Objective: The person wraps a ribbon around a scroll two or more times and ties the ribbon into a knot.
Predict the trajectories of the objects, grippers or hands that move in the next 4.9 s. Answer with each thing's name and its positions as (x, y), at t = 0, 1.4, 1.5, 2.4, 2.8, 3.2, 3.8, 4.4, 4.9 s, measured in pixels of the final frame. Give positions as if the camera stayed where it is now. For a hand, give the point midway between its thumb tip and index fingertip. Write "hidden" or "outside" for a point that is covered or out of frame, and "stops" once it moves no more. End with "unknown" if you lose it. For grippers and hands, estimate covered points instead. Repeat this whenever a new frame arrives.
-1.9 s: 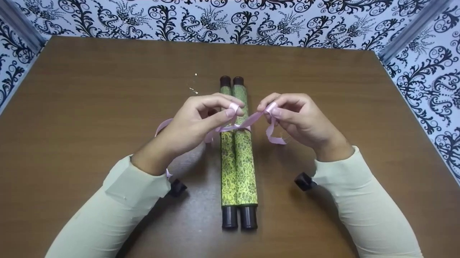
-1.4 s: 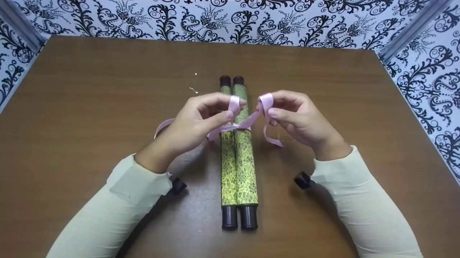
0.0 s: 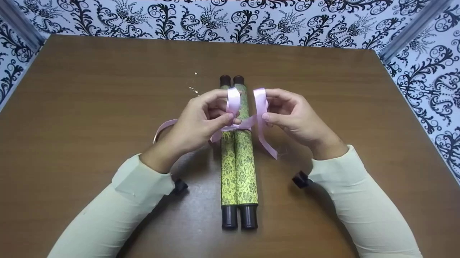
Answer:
left hand: (238, 108) (243, 125) (244, 124) (244, 120) (243, 129) (242, 128) (237, 124) (238, 128) (241, 131)
right hand: (260, 108) (255, 116) (255, 115) (246, 126) (244, 129) (243, 129) (245, 125) (239, 128) (242, 138)

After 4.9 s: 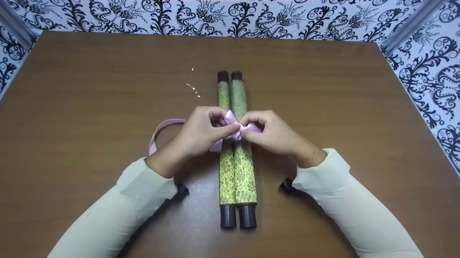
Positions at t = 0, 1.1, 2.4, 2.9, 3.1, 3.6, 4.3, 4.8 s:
pink satin ribbon: (239, 128) (242, 131) (231, 127) (232, 122) (233, 120) (232, 117) (236, 122) (235, 125)
left hand: (239, 129) (240, 131) (235, 121) (228, 118) (223, 117) (212, 117) (205, 124) (201, 127)
right hand: (240, 136) (239, 143) (243, 129) (256, 120) (259, 115) (269, 113) (275, 122) (282, 126)

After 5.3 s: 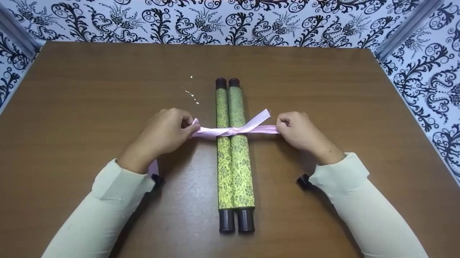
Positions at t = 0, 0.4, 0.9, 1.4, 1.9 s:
right hand: (283, 130) (285, 130) (288, 132) stops

